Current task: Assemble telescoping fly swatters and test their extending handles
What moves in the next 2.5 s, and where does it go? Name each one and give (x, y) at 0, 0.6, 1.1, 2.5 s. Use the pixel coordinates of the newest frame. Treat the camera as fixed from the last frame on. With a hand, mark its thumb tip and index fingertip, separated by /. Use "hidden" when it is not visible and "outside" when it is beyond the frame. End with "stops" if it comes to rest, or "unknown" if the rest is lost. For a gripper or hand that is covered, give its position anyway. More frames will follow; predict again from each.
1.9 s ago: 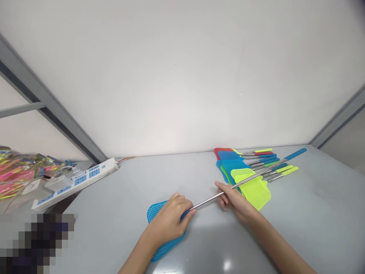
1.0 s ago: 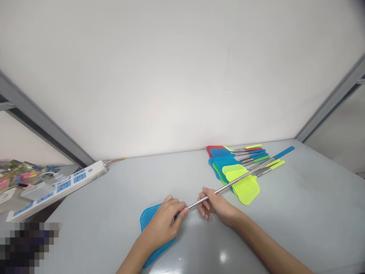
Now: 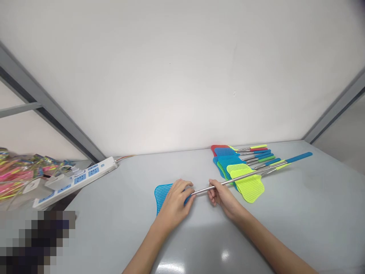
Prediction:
blue telescoping fly swatter: (220, 184) (218, 189) (223, 190) (231, 184)
left hand: (194, 196)/(198, 195) (193, 200)/(191, 208) (196, 202)/(193, 214) (177, 182)/(181, 184)
right hand: (210, 180)/(214, 194) (212, 180)/(218, 196) (209, 188)/(216, 205) (215, 180)/(219, 195)

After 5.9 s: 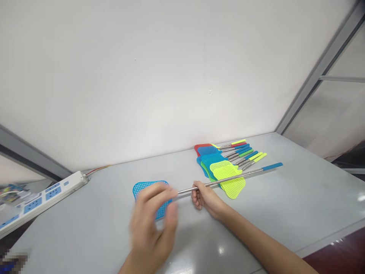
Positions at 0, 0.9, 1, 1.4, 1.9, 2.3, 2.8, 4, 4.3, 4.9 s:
blue telescoping fly swatter: (205, 185) (193, 182) (193, 183) (199, 187) (196, 192) (194, 196) (196, 198) (202, 202) (200, 203) (205, 200)
left hand: (172, 209)/(173, 193) (167, 193)/(174, 189) (170, 194)/(173, 191) (172, 196)/(174, 197) (174, 197)/(172, 202) (175, 201)/(175, 206) (176, 203)/(177, 209) (181, 208)/(184, 217) (181, 209)/(185, 217) (187, 206)/(188, 213)
right hand: (194, 183)/(195, 196) (202, 175)/(199, 185) (204, 174)/(200, 185) (203, 179)/(206, 201) (200, 184)/(206, 208) (200, 186)/(205, 211) (201, 188)/(204, 214) (198, 194)/(202, 224) (198, 195)/(202, 225) (193, 194)/(195, 222)

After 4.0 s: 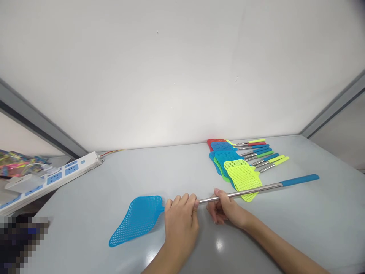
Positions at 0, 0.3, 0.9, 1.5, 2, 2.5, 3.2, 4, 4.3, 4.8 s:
blue telescoping fly swatter: (217, 198) (215, 199) (221, 197) (233, 182) (231, 180) (228, 181) (226, 185) (214, 193) (214, 195) (210, 205)
left hand: (195, 201)/(197, 210) (195, 202)/(197, 211) (202, 200)/(201, 207) (196, 189)/(192, 177) (237, 236)/(249, 234) (217, 202)/(227, 206) (207, 200)/(205, 186) (185, 185)/(199, 194) (187, 188)/(200, 200) (200, 201)/(198, 230)
right hand: (213, 190)/(216, 221) (212, 191)/(216, 222) (207, 189)/(209, 218) (220, 173)/(218, 189) (224, 172)/(223, 188) (221, 174)/(219, 191) (219, 177)/(219, 195) (216, 183)/(220, 204) (216, 185)/(218, 208) (210, 195)/(220, 227)

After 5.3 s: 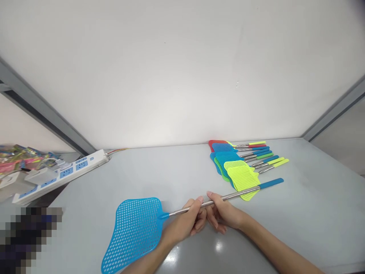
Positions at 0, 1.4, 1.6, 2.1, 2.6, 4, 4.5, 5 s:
blue telescoping fly swatter: (209, 202) (214, 182) (211, 188) (212, 191) (212, 193) (210, 183) stops
left hand: (200, 199)/(198, 226) (160, 179)/(171, 183) (155, 183)/(165, 184) (158, 187)/(168, 188) (162, 189)/(173, 190) (169, 180)/(180, 181) (177, 179)/(180, 178) (178, 181)/(180, 180)
right hand: (207, 193)/(216, 226) (222, 175)/(229, 193) (215, 183)/(223, 203) (214, 183)/(218, 206) (211, 185)/(214, 211) (215, 177)/(214, 194) (215, 176)/(216, 192) (215, 176)/(215, 191)

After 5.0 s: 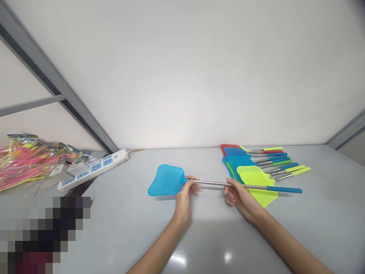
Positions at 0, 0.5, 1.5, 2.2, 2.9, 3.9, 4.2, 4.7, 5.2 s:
blue telescoping fly swatter: (225, 183) (223, 181) (222, 181) (222, 181) (221, 180) (223, 182) (222, 184) (227, 191) (223, 194)
left hand: (192, 179)/(194, 178) (195, 179)/(195, 174) (200, 181)/(203, 180) (200, 181)/(200, 179) (199, 181)/(198, 186) (198, 181)/(194, 179) (192, 179)/(190, 170) (195, 181)/(195, 200) (198, 186)/(195, 204)
right hand: (228, 178)/(228, 192) (230, 176)/(226, 187) (232, 176)/(231, 185) (232, 176)/(230, 185) (231, 177)/(229, 186) (231, 178)/(231, 187) (231, 180)/(231, 187) (229, 184)/(232, 207) (227, 187)/(234, 213)

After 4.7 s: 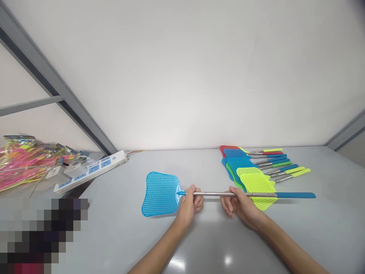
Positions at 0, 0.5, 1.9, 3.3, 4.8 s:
blue telescoping fly swatter: (227, 194) (223, 197) (230, 202) (225, 192) (225, 193)
left hand: (194, 184)/(194, 203) (197, 189)/(194, 207) (205, 194)/(201, 212) (188, 180)/(192, 195) (204, 188)/(200, 203)
right hand: (229, 186)/(232, 210) (227, 190)/(234, 216) (225, 193)/(230, 222) (228, 184)/(234, 207) (226, 191)/(237, 208)

